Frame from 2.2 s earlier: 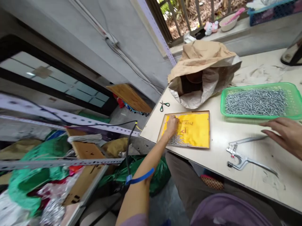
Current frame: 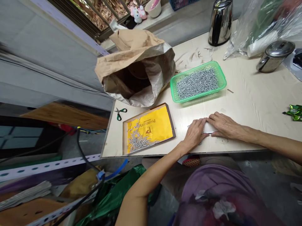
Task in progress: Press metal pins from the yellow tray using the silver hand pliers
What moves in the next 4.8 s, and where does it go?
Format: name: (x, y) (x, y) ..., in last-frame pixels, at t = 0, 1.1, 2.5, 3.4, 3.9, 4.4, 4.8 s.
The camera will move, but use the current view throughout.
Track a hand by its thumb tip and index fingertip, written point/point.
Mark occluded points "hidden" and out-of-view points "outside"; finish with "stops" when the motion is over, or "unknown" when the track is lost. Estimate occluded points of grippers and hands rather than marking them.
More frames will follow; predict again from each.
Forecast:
left hand: (208, 133)/(208, 119) (227, 150)/(223, 133) (140, 128)/(142, 128) (140, 126)/(136, 130) (193, 138)/(189, 141) (197, 139)/(194, 143) (196, 140)/(194, 144)
right hand: (210, 132)/(207, 122) (204, 113)/(205, 115) unknown

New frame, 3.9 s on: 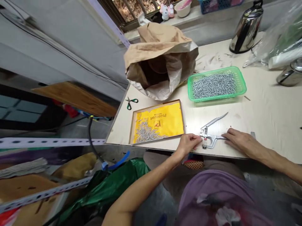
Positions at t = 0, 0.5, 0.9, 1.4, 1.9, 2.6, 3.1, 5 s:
left hand: (205, 139)/(200, 141) (207, 141)/(204, 144) (206, 142)/(204, 145) (206, 141)/(202, 146) (205, 141)/(202, 146) (220, 140)/(221, 125) (221, 135)/(219, 131) (146, 117)/(149, 120)
right hand: (226, 138)/(223, 139) (232, 141)/(223, 141) (229, 142)/(221, 138) (223, 140)/(216, 118) (225, 137)/(220, 126) (228, 139)/(223, 125) (226, 132)/(225, 132) unknown

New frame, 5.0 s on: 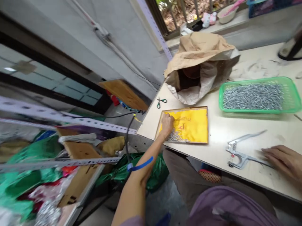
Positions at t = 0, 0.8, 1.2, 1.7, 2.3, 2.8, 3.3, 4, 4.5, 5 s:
left hand: (172, 119)/(174, 121) (241, 159)/(230, 160) (236, 160)/(229, 162) (234, 159)/(229, 162) (232, 158)/(227, 162) (249, 159)/(256, 143) (258, 164)/(256, 156) (269, 185)/(270, 170) (260, 179)/(266, 177) (263, 173)/(264, 175)

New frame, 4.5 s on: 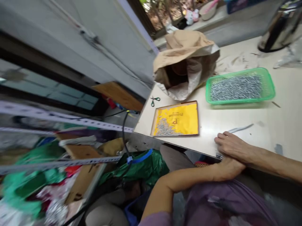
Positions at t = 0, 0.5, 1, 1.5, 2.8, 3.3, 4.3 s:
left hand: (242, 160)/(248, 158) (244, 154)/(246, 157) (205, 135)/(207, 134) (171, 126)/(172, 129) (220, 144)/(218, 148) (219, 145)/(219, 149) (242, 146)/(243, 132)

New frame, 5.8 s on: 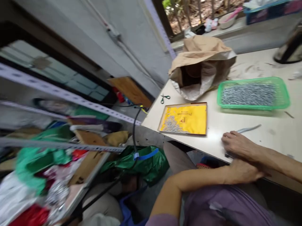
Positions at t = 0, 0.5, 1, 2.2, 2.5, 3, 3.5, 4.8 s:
silver hand pliers: (237, 142) (235, 142) (235, 145) (235, 146) (235, 146) (235, 146) (234, 145) (237, 148)
right hand: (225, 147)/(228, 151) (219, 138)/(219, 144) (248, 107)/(248, 98) (259, 155)/(250, 155) (260, 155)/(252, 157) (250, 156)/(248, 132) (248, 151)/(249, 137) (255, 151)/(253, 156)

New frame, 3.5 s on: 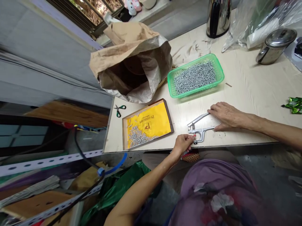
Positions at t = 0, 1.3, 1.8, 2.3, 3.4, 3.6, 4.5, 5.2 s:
silver hand pliers: (201, 128) (204, 130) (202, 133) (199, 129) (199, 133) (201, 123) stops
small metal pin: hidden hidden hidden hidden hidden (158, 128) (197, 130) (197, 131)
left hand: (197, 135)/(194, 141) (214, 128)/(212, 131) (216, 141)/(222, 136) (221, 169)/(228, 168) (138, 133)/(142, 134) (157, 128)/(158, 129) (198, 130)/(196, 133) (199, 129)/(196, 135)
right hand: (212, 128)/(210, 115) (216, 126)/(216, 131) (212, 113)/(214, 116) (190, 139)/(195, 143) (213, 135)/(215, 138) (217, 119)/(216, 124) (216, 117)/(214, 122) (211, 125)/(204, 109)

